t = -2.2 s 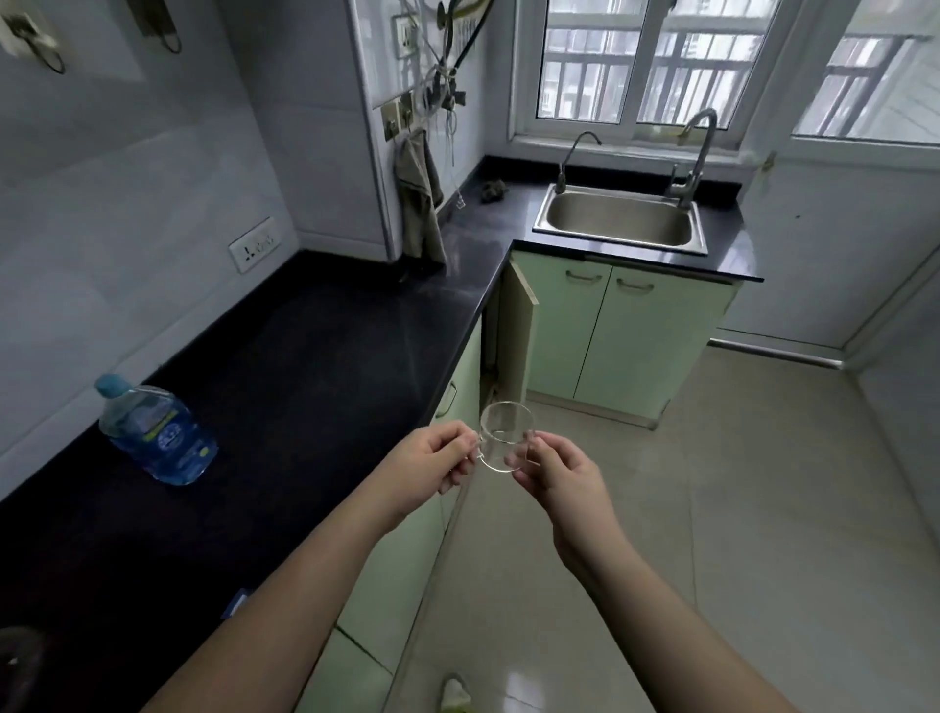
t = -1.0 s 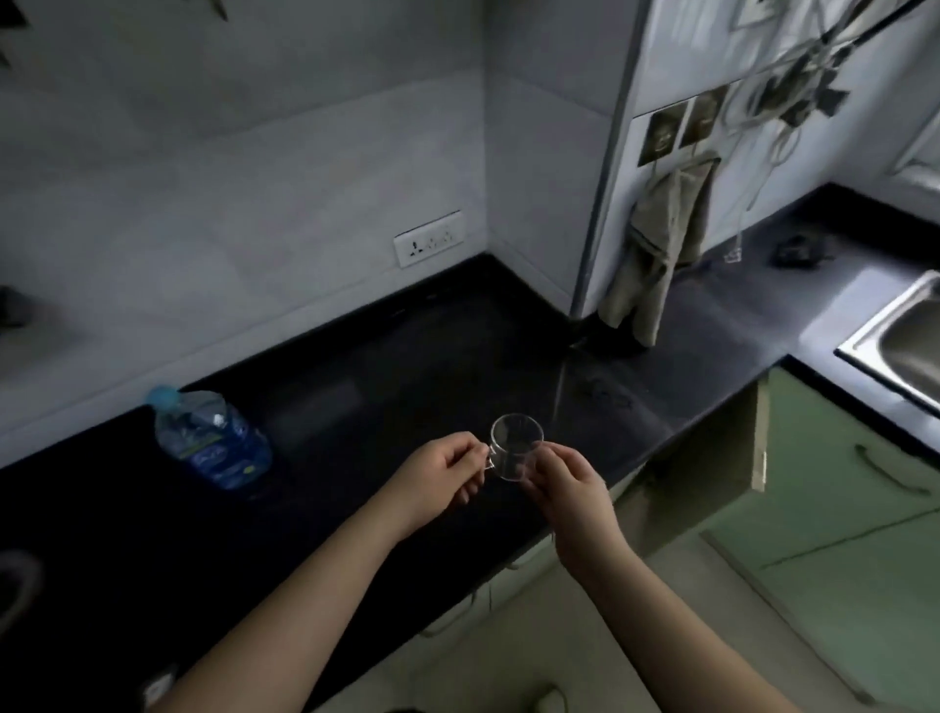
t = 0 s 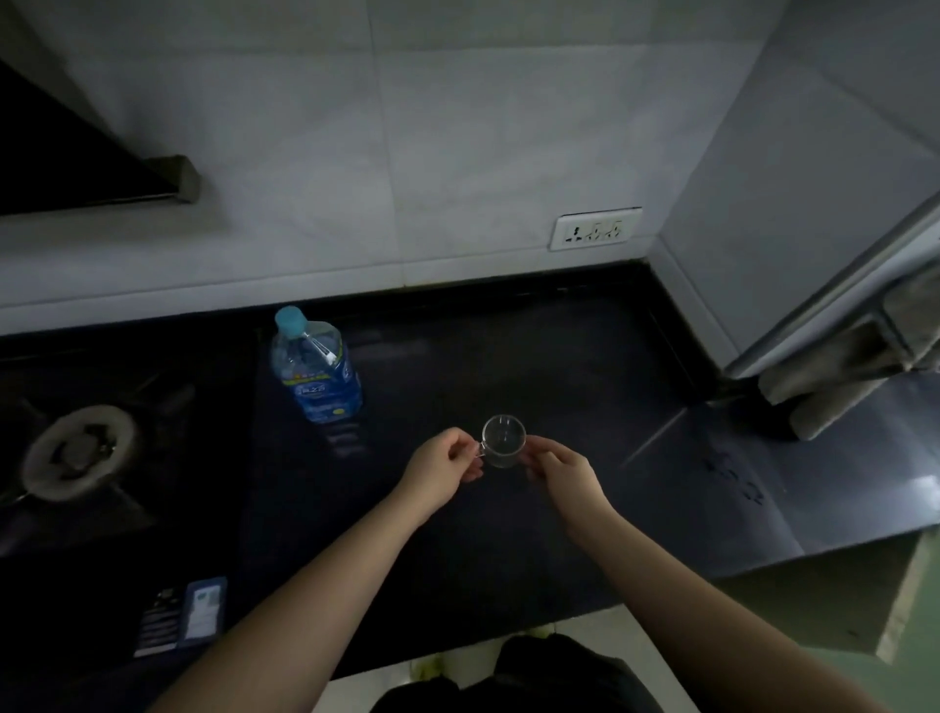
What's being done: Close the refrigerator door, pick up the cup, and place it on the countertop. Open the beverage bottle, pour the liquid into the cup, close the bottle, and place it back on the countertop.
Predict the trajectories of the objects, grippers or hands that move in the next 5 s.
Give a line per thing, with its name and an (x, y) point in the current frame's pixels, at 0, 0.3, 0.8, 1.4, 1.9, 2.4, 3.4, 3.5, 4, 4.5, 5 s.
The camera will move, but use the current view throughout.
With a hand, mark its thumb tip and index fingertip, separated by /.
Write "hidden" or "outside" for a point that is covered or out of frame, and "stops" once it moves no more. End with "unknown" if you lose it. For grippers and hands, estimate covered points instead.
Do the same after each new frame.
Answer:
small clear glass cup: (502, 440) (517, 425) (517, 419) (516, 430) stops
blue-labelled plastic beverage bottle: (317, 370) (317, 370) (317, 370) (317, 370) (317, 370) (317, 370) (320, 374) (322, 375) (346, 363) (377, 381) (420, 392)
light blue bottle cap: (291, 320) (291, 320) (291, 320) (291, 320) (291, 320) (291, 320) (295, 317) (298, 323) (376, 298) (427, 313) (445, 330)
left hand: (474, 444)/(479, 448) (492, 430)/(500, 436) (495, 424)/(503, 431) (495, 434)/(503, 441) (495, 430)/(491, 431) (434, 410)/(433, 411) (345, 388)/(302, 349) (350, 391)/(302, 356) (371, 388)/(316, 341) (397, 416)/(364, 338) (442, 426)/(404, 359)
right hand: (543, 459)/(520, 441) (552, 443)/(531, 421) (550, 432)/(535, 411) (551, 446)/(535, 426) (547, 448)/(534, 429) (542, 382)/(527, 370) (294, 323)/(303, 306) (288, 326)/(304, 315) (350, 289)/(412, 322) (398, 310)/(453, 335) (440, 299)/(509, 345)

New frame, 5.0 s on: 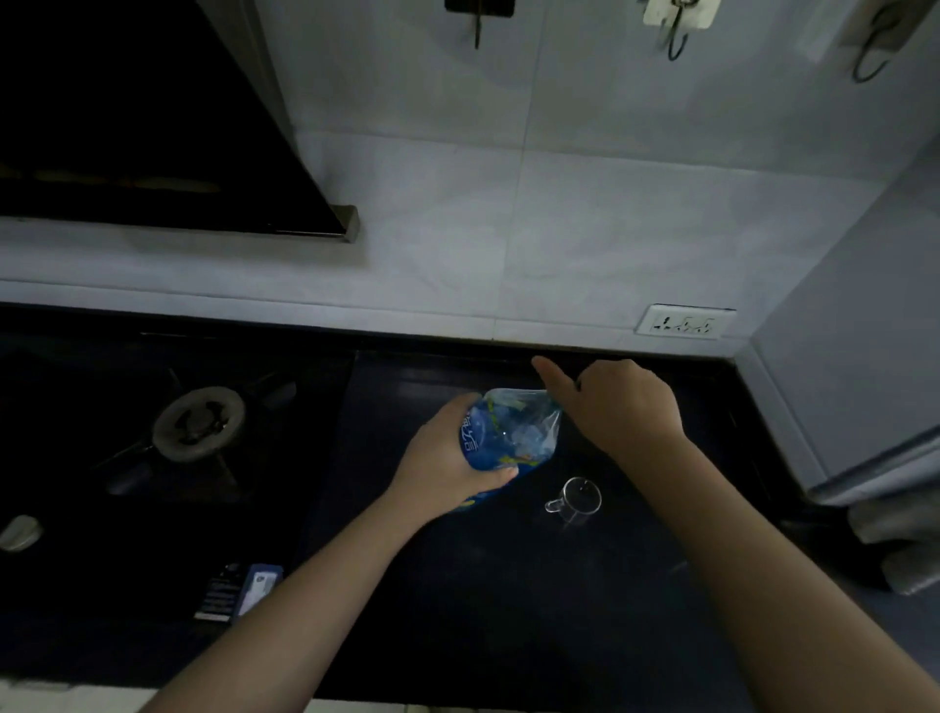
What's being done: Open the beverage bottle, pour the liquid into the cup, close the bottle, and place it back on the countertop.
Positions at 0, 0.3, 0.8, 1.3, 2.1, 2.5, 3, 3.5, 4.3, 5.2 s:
blue-labelled plastic beverage bottle: (499, 438) (493, 455) (486, 456) (499, 461) (502, 501) (495, 505) stops
light blue bottle cap: (544, 388) (552, 399) (554, 419) (575, 425) (623, 466) (619, 480) (620, 485) (616, 493) stops
left hand: (517, 474)/(494, 405) (511, 485)/(496, 414) (500, 490)/(489, 424) (517, 493)/(506, 431) (529, 523)/(508, 459) (521, 530)/(503, 467) (526, 530)/(506, 461) (526, 534)/(508, 465) (524, 531)/(507, 461) (519, 531)/(503, 459)
right hand: (541, 360)/(595, 413) (532, 401)/(569, 412) (540, 383)/(560, 421) (564, 444)/(558, 422) (631, 464)/(620, 458) (630, 478)/(617, 472) (630, 480)/(615, 477) (627, 487)/(611, 485) stops

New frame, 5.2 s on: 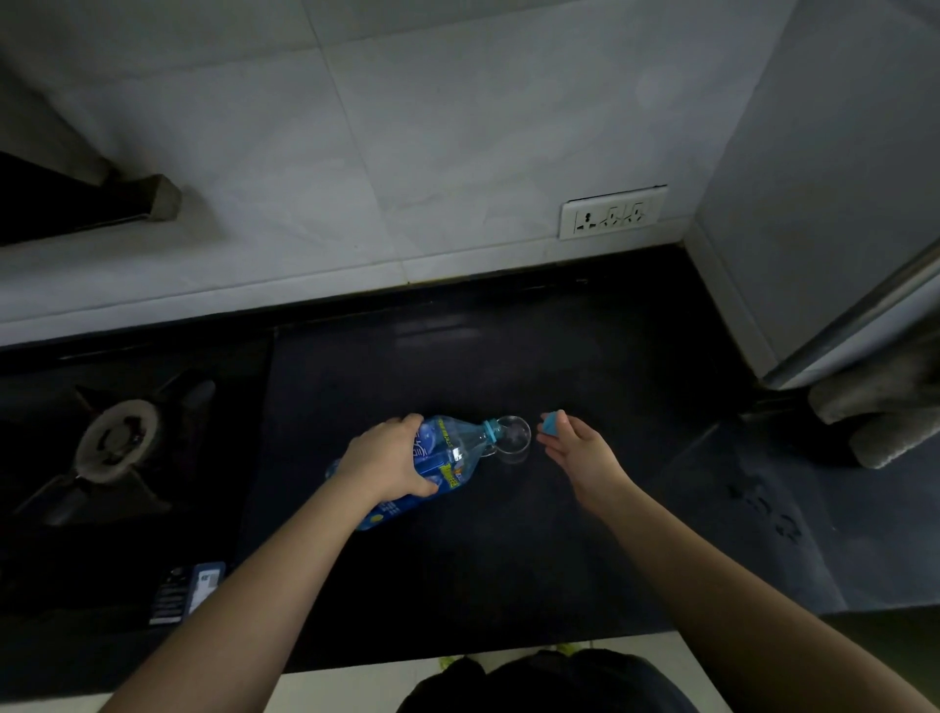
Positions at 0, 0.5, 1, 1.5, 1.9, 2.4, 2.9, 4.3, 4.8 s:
blue-labelled plastic beverage bottle: (423, 463) (424, 462) (426, 460) (426, 461) (427, 462) (425, 462) (429, 458) (410, 451) (406, 454)
light blue bottle cap: (549, 423) (549, 421) (547, 421) (547, 419) (548, 422) (544, 422) (537, 396) (467, 387) (464, 391)
right hand: (555, 415)/(542, 417) (555, 413)/(539, 416) (553, 412)/(539, 415) (551, 411)/(539, 415) (555, 414)/(541, 417) (549, 414)/(540, 412) (530, 407)/(533, 383) (458, 396)/(467, 377) (466, 397)/(453, 358)

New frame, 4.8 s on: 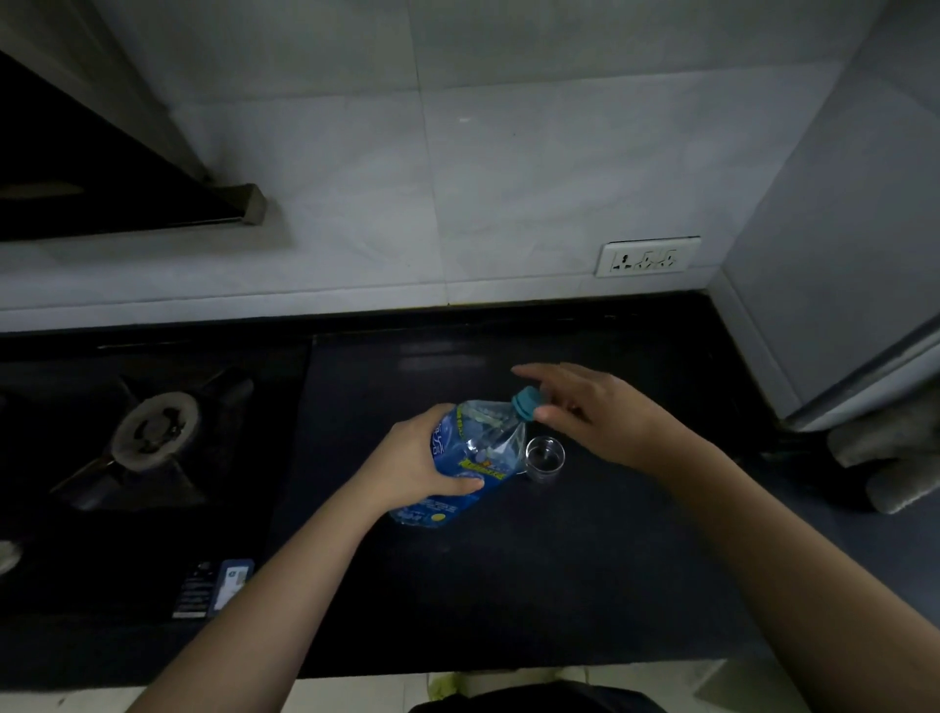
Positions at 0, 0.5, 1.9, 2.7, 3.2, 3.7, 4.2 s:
blue-labelled plastic beverage bottle: (461, 459) (459, 461) (401, 469) (301, 459) (297, 491) (306, 491) (310, 496)
light blue bottle cap: (529, 401) (520, 411) (463, 394) (310, 369) (294, 449) (305, 453) (292, 451)
left hand: (484, 488)/(475, 418) (479, 491)/(466, 424) (424, 497)/(412, 422) (312, 480)/(291, 413) (296, 522)/(289, 449) (301, 525)/(299, 453) (277, 539)/(256, 513)
right hand: (534, 406)/(517, 370) (506, 387)/(545, 416) (430, 383)/(476, 409) (309, 490)/(332, 405) (305, 527)/(310, 444) (309, 530)/(329, 448) (345, 544)/(361, 512)

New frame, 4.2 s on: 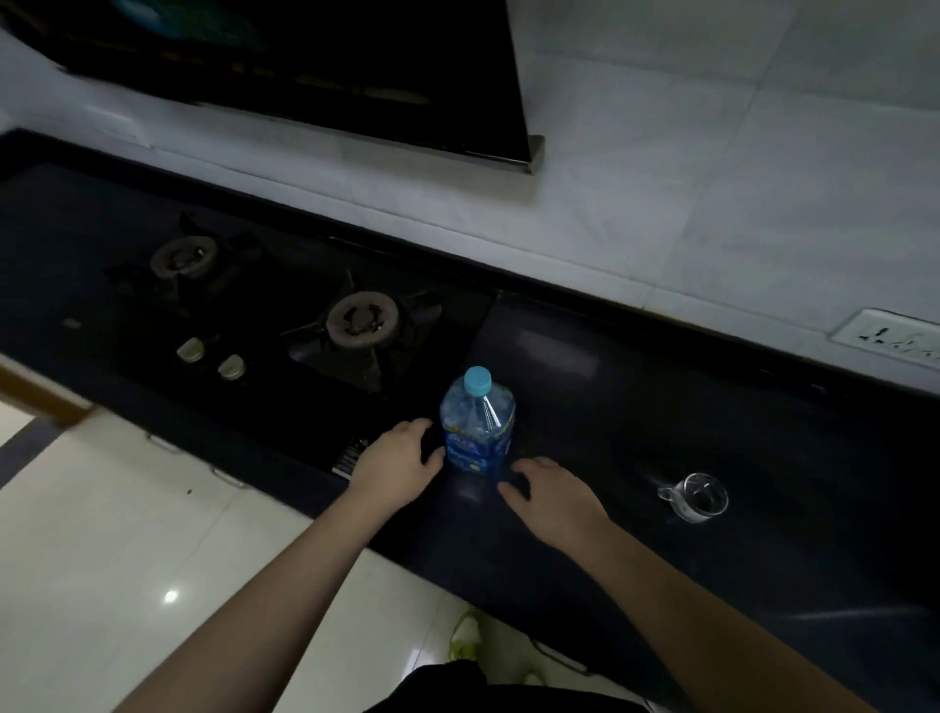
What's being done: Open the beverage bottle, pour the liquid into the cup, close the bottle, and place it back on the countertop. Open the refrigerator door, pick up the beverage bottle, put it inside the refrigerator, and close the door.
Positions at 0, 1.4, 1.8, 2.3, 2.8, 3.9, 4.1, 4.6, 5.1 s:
left hand: (443, 448)/(429, 419) outside outside outside unknown
right hand: (500, 480)/(514, 460) outside outside outside outside unknown

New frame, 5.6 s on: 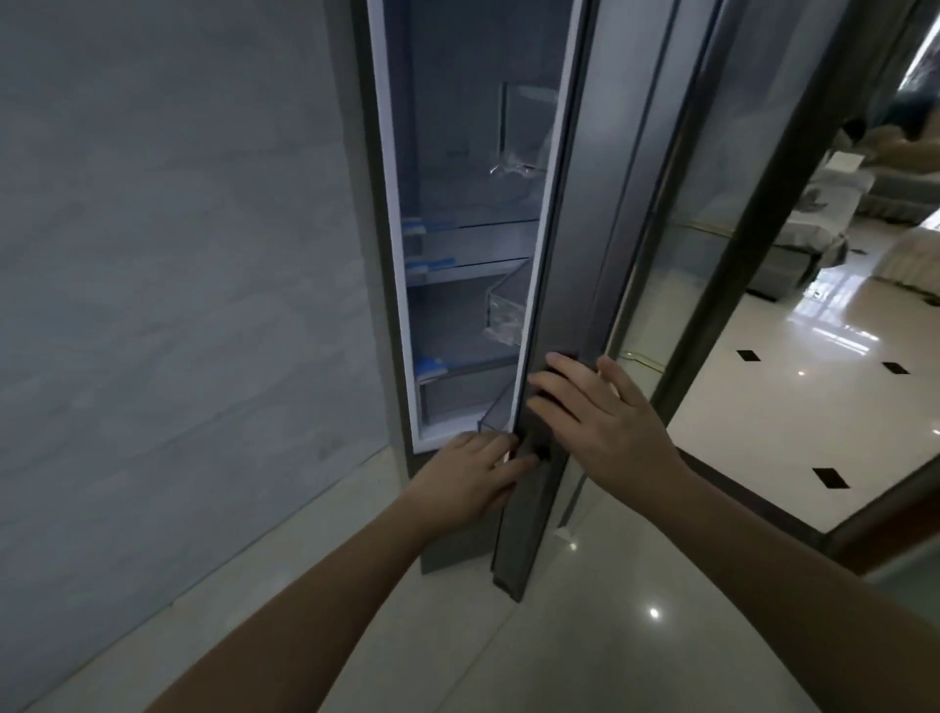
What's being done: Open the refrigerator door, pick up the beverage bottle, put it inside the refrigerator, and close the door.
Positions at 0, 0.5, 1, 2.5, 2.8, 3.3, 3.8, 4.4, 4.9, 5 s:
dark grey upper refrigerator door: (595, 265) (754, 324) (873, 364) (831, 340) (831, 340) (831, 340) (831, 340) hidden hidden hidden
left hand: (507, 486)/(529, 458) (632, 568)/(664, 533) (676, 554)/(705, 496) (751, 556)/(747, 515) (806, 665)/(809, 614) outside unknown
right hand: (566, 407)/(539, 386) (737, 503)/(721, 461) (887, 543)/(884, 485) (875, 613)/(899, 592) outside outside unknown

